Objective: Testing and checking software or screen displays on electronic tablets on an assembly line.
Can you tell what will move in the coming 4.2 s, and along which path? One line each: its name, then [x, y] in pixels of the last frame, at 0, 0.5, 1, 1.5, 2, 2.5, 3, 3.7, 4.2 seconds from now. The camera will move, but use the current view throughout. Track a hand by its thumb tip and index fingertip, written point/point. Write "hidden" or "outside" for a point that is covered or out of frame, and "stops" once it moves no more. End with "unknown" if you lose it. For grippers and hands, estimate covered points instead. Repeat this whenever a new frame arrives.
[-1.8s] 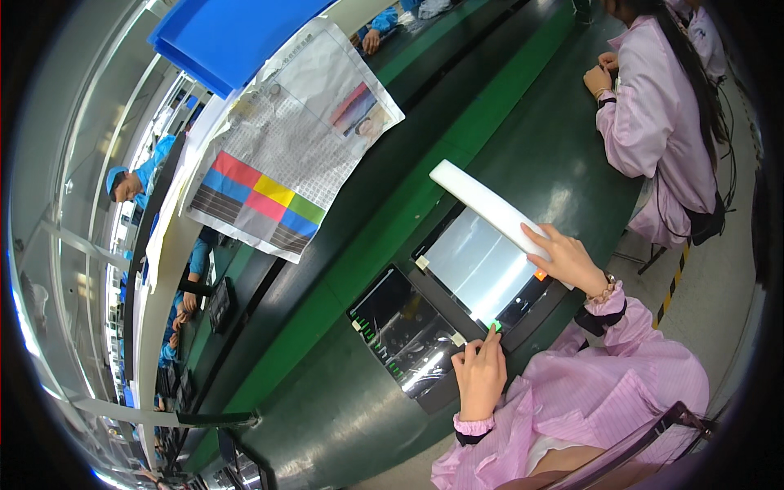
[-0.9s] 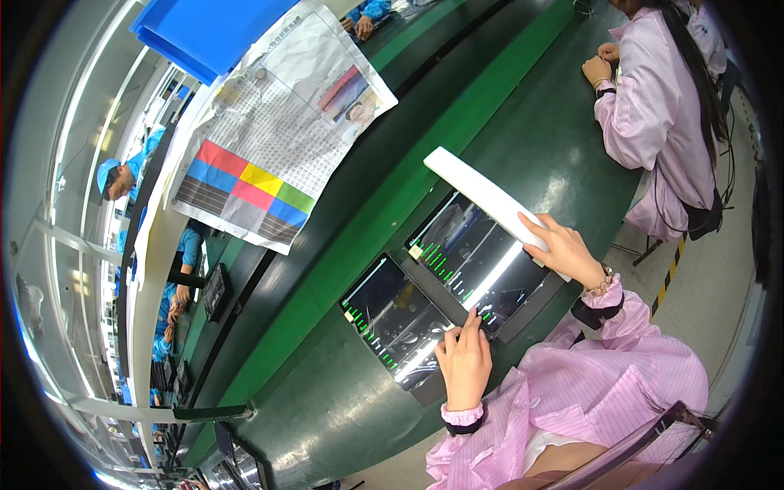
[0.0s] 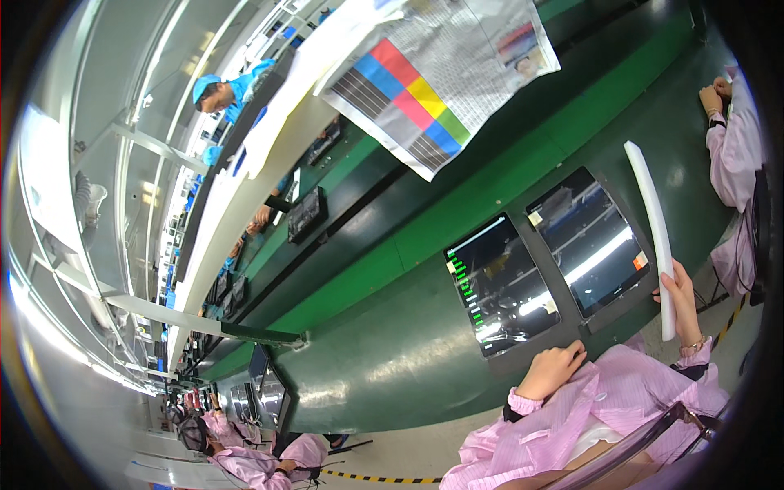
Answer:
white foam strip: [658, 233] [509, 194] [461, 186] [506, 188] [542, 201] [541, 198] [542, 199] [528, 203] [497, 237]
tablet on black foam pad: [505, 289] [404, 254] [370, 236] [340, 264] [340, 264] [340, 264] [340, 264] [340, 264] hidden
tablet with orange sticker on black foam pad: [588, 243] [463, 207] [409, 209] [387, 228] stops
left hand: [583, 356]/[579, 351] [471, 279]/[472, 296] [423, 248]/[424, 257] [432, 314]/[433, 301] outside [580, 465]/[575, 468] [542, 443]/[545, 438] [509, 252]/[504, 240] [531, 244]/[541, 237]
right hand: [667, 275]/[668, 259] [531, 231]/[535, 211] [476, 207]/[480, 195] [525, 212]/[523, 200] [558, 229]/[552, 219] [557, 228]/[552, 219] [558, 229]/[552, 220] [542, 223]/[533, 228] [506, 263]/[508, 247]

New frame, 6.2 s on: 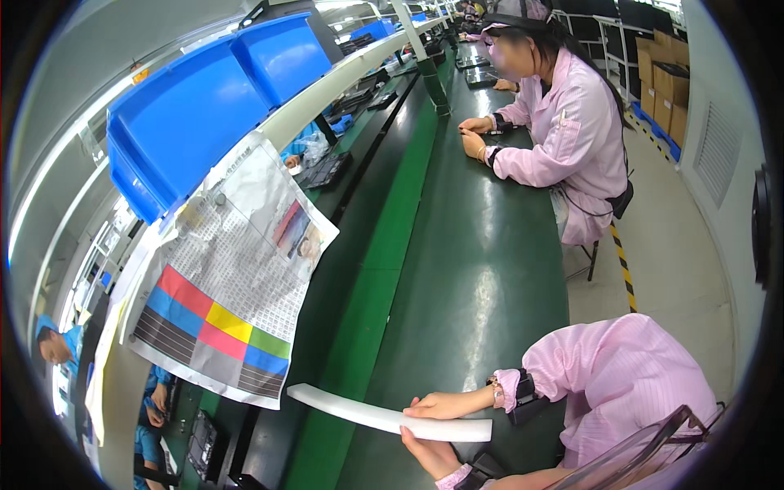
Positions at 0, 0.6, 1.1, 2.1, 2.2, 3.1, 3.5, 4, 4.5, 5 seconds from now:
white foam strip: [390, 421] [388, 426] [390, 439] [458, 443] [448, 450] [399, 430] [403, 432] stops
left hand: [400, 433]/[413, 409] [389, 435]/[406, 416] [410, 448]/[420, 428] [557, 447]/[519, 419] [549, 454]/[513, 423] [400, 441]/[424, 422] [396, 448]/[417, 410] [400, 445]/[431, 421] stops
right hand: [405, 416]/[413, 428] [406, 401]/[413, 400] [464, 387]/[480, 396] [475, 413]/[478, 411] [472, 418]/[479, 415] [413, 419]/[421, 431] [417, 418]/[421, 427] [416, 421]/[417, 433] stops

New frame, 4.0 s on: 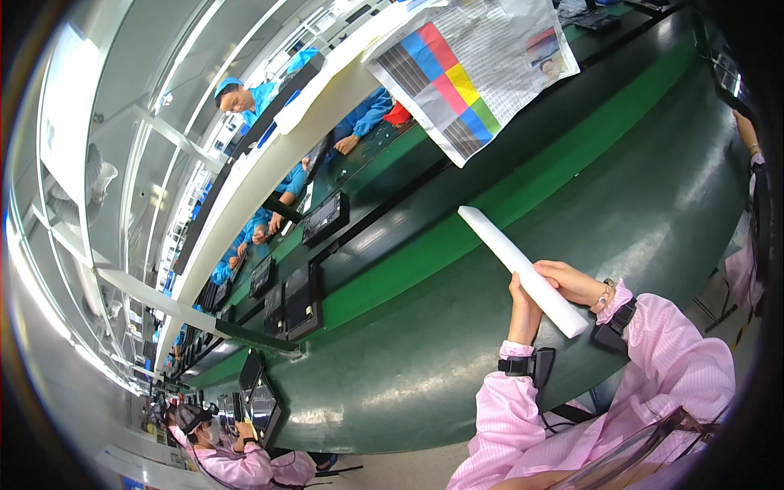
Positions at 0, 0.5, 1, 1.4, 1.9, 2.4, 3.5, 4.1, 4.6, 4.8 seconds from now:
right hand: [537, 268]/[529, 279] [536, 271]/[528, 281] [536, 271]/[527, 281] [536, 272]/[528, 282] [535, 273]/[528, 283] [536, 275]/[530, 285] [527, 280]/[519, 286] [525, 283]/[514, 286] stops

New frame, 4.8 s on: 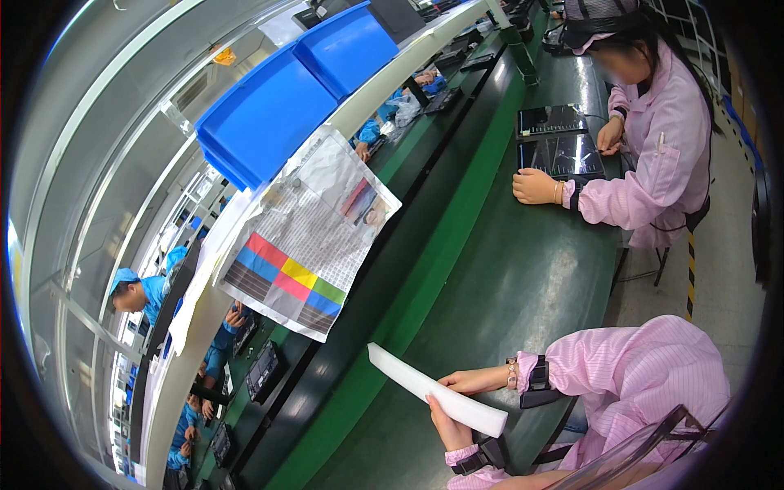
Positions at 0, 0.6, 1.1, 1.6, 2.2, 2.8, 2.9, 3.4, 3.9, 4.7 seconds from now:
white foam strip: [435, 393] [436, 393] [435, 394] [433, 392] [433, 386] [427, 390] [428, 393] [425, 397] [420, 406] [425, 406]
left hand: [427, 404]/[444, 391] [427, 403]/[442, 389] [427, 402]/[442, 389] [428, 402]/[442, 389] [429, 399]/[444, 387] [426, 404]/[440, 393] [426, 405]/[439, 394] [423, 410]/[434, 399] [416, 418]/[435, 404] [417, 420]/[435, 406]

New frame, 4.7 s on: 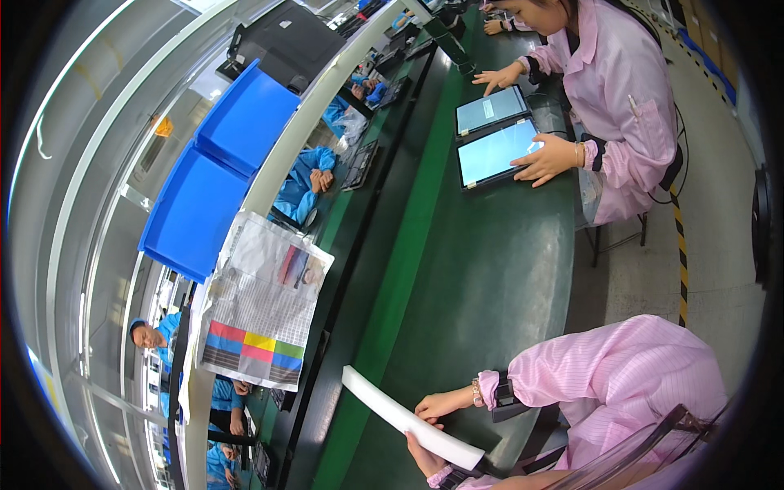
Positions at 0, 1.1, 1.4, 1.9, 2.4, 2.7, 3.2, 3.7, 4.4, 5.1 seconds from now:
white foam strip: [409, 424] [412, 417] [413, 416] [413, 416] [418, 417] stops
left hand: [403, 438]/[420, 422] [408, 428]/[426, 416] [408, 429]/[427, 416] [408, 429]/[428, 417] [404, 431]/[427, 416] [407, 433]/[420, 419] [415, 424]/[427, 411] [417, 423]/[430, 410] [418, 422]/[429, 409] [415, 424]/[421, 411]
right hand: [417, 423]/[419, 429] [422, 414]/[421, 422] [422, 414]/[427, 423] [425, 414]/[430, 423] [423, 413]/[431, 422] [421, 415]/[418, 417] [425, 407]/[427, 411] stops

